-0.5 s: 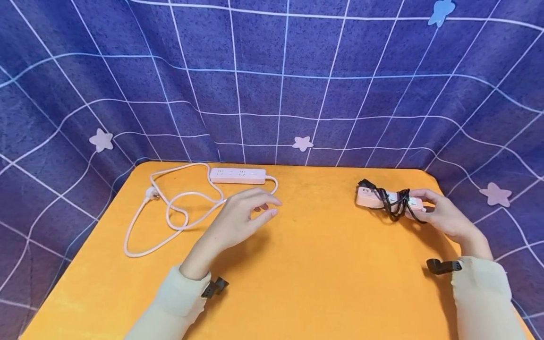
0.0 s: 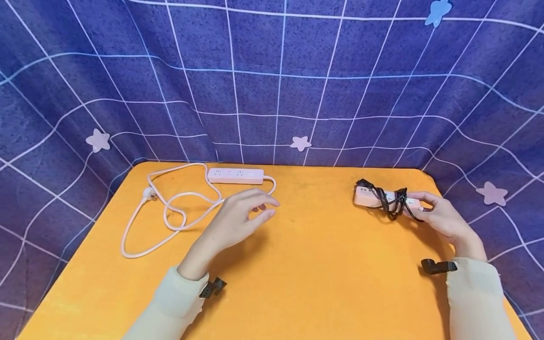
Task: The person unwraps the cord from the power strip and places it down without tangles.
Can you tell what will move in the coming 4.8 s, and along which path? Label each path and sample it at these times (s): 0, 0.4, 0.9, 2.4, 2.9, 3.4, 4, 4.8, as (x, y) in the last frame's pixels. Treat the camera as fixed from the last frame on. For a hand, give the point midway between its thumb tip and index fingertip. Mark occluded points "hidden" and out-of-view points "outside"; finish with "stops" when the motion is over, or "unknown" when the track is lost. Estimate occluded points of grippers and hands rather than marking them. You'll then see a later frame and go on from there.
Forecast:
pink and white power strip with black cord: (387, 200) (387, 200) (385, 200) (310, 188) (292, 189) (287, 188) (287, 186) (286, 181)
left hand: (271, 209) (271, 209) (269, 209) (279, 182) (272, 183) (265, 181) (262, 179) (261, 174)
right hand: (401, 203) (402, 204) (399, 204) (327, 187) (307, 186) (302, 185) (302, 183) (302, 180)

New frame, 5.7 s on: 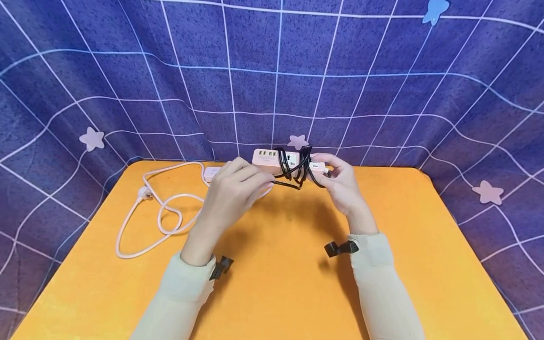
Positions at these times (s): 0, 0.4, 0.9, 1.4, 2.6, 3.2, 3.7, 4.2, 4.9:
pink and white power strip with black cord: (289, 163) (295, 158) (298, 155) (298, 154) (297, 157) (296, 158) (294, 163) (292, 168) (291, 171)
left hand: (266, 182) (271, 197) (271, 208) (266, 212) (264, 211) (264, 201) (256, 187) (250, 184) (242, 169)
right hand: (306, 168) (311, 164) (316, 162) (319, 162) (317, 163) (319, 164) (317, 166) (317, 171) (315, 173)

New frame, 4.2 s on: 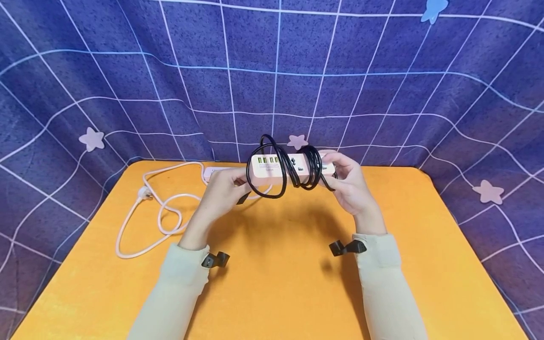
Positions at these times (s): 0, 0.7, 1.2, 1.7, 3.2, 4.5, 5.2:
pink and white power strip with black cord: (292, 168) (291, 170) (291, 171) (294, 169) (302, 156) stops
left hand: (249, 184) (241, 169) (236, 144) (228, 131) (221, 184) (224, 245) (219, 259)

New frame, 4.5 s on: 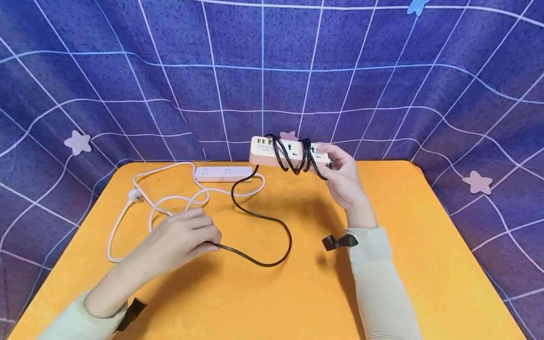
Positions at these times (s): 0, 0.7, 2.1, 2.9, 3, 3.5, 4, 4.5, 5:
left hand: (213, 245) (209, 260) (222, 241) (234, 183) (237, 182) (245, 179) (246, 179) (246, 179) (241, 169)

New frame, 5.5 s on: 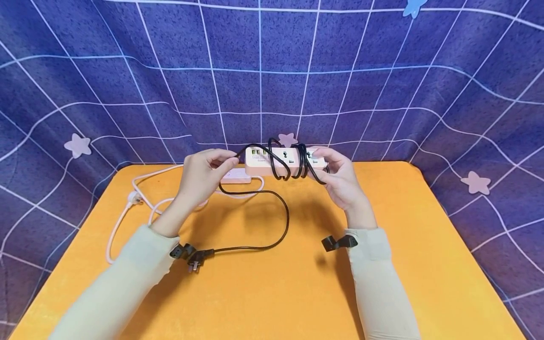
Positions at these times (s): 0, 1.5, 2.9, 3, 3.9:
left hand: (231, 157) (226, 164) (231, 217) (233, 220) (236, 242)

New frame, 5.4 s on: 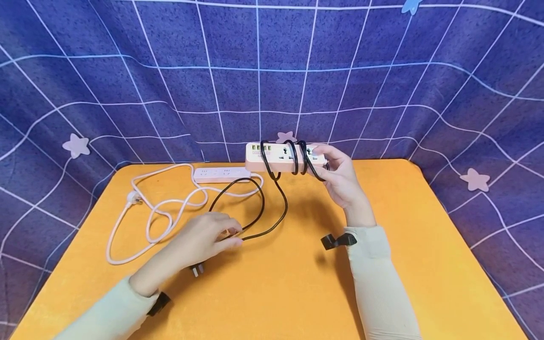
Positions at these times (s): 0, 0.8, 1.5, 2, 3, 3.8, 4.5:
left hand: (236, 238) (263, 198) (277, 210) (272, 207) (237, 164) (216, 136) (198, 130)

